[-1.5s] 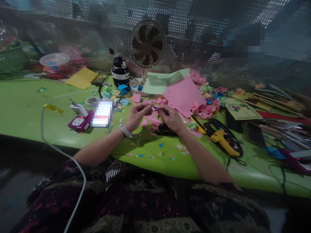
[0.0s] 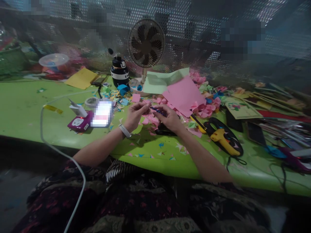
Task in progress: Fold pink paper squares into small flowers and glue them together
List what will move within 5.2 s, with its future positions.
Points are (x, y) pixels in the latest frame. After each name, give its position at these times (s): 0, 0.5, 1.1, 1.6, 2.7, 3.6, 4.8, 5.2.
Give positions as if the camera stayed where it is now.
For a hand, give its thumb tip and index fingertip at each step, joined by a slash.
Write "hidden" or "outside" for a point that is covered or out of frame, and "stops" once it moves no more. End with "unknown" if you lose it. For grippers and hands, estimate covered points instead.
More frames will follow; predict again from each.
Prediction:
small pink paper flower: (150, 106) (151, 105) (153, 106) (153, 107) (153, 107) (152, 107) (152, 105) (155, 110)
blue patterned pencil: (157, 110) (156, 110) (156, 110) (157, 110) (157, 108) (157, 108) (165, 112) hidden
left hand: (151, 104)/(148, 109) (151, 105)/(148, 109) (152, 106)/(151, 106) (152, 106)/(150, 109) (154, 107)/(151, 108) (152, 107)/(150, 107) (152, 106)/(150, 105) (154, 112)/(153, 111)
right hand: (153, 113)/(153, 110) (153, 113)/(152, 110) (156, 109)/(154, 112) (154, 113)/(152, 110) (157, 110)/(152, 110) (156, 111)/(152, 108) (165, 113)/(164, 113) (163, 110)/(162, 111)

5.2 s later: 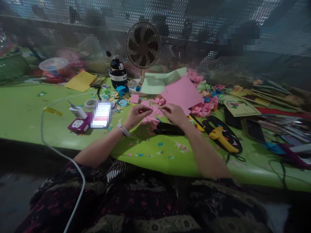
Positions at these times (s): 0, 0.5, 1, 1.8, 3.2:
small pink paper flower: (153, 110) (153, 110) (146, 105) (143, 110) (143, 113)
black stapler: (169, 129) (169, 129) (169, 129) (169, 129) (164, 120)
left hand: (152, 112)/(151, 111) (154, 114)/(153, 116) (145, 106)/(146, 103) (141, 109)/(141, 110) (143, 116)/(142, 116)
right hand: (162, 110)/(160, 111) (155, 114)/(151, 113) (157, 111)/(154, 111) (146, 129)/(144, 130) (162, 133)/(159, 125)

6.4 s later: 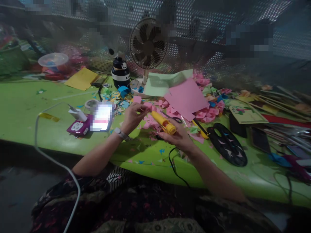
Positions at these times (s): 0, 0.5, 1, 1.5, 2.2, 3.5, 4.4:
yellow hot glue gun: (164, 123) (169, 121) (172, 120) (173, 119) (173, 121) (172, 122) (179, 125)
left hand: (148, 110)/(148, 110) (153, 110)/(151, 111) (152, 109)/(150, 111) (154, 110)/(150, 111) (154, 111)/(151, 112) (155, 111)/(152, 112) (152, 109)/(149, 110)
right hand: (158, 134)/(161, 126) (161, 128)/(164, 126) (163, 126)/(164, 126) (164, 125)/(167, 130) (162, 127)/(162, 123) (161, 128)/(162, 124) (164, 131)/(170, 128)

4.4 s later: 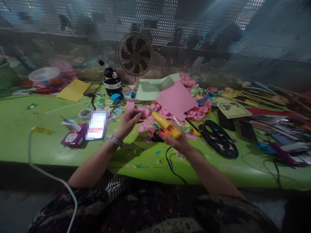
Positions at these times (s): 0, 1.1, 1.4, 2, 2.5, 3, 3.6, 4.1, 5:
small pink paper flower: (143, 113) (140, 111) (136, 109) (132, 107) (131, 106) (131, 106) (132, 106) (131, 106) (125, 103)
yellow hot glue gun: (166, 126) (214, 135) (212, 136) (210, 137) stops
left hand: (144, 113)/(142, 115) (139, 112)/(136, 112) (136, 110)/(134, 111) (132, 108)/(130, 110) (130, 107)/(128, 109) (131, 107)/(129, 109) (132, 108)/(130, 110) (132, 108)/(130, 109) (124, 104)/(122, 106)
right hand: (156, 133)/(162, 130) (212, 139)/(216, 138) (183, 125)/(182, 126) (153, 124)/(157, 126) (154, 123)/(157, 124) (154, 130)/(164, 130) (158, 118)/(160, 120) (158, 119)/(159, 120) (163, 115)/(163, 116)

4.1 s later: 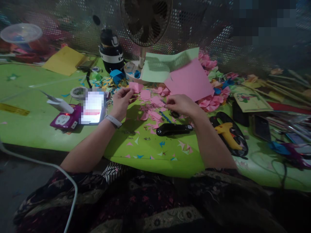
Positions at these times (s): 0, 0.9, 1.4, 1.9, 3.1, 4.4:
small pink paper flower: (135, 87) (127, 82) (124, 80) (126, 81) (140, 90) (154, 100)
left hand: (135, 90)/(132, 91) (126, 83)/(124, 86) (121, 81)/(120, 84) (123, 82)/(122, 85) (139, 92)/(136, 89) (155, 105)/(154, 104)
right hand: (166, 106)/(167, 107) (172, 101)/(171, 103) (176, 113)/(179, 114) (162, 114)/(161, 115) (149, 113)/(149, 115) (155, 102)/(155, 98)

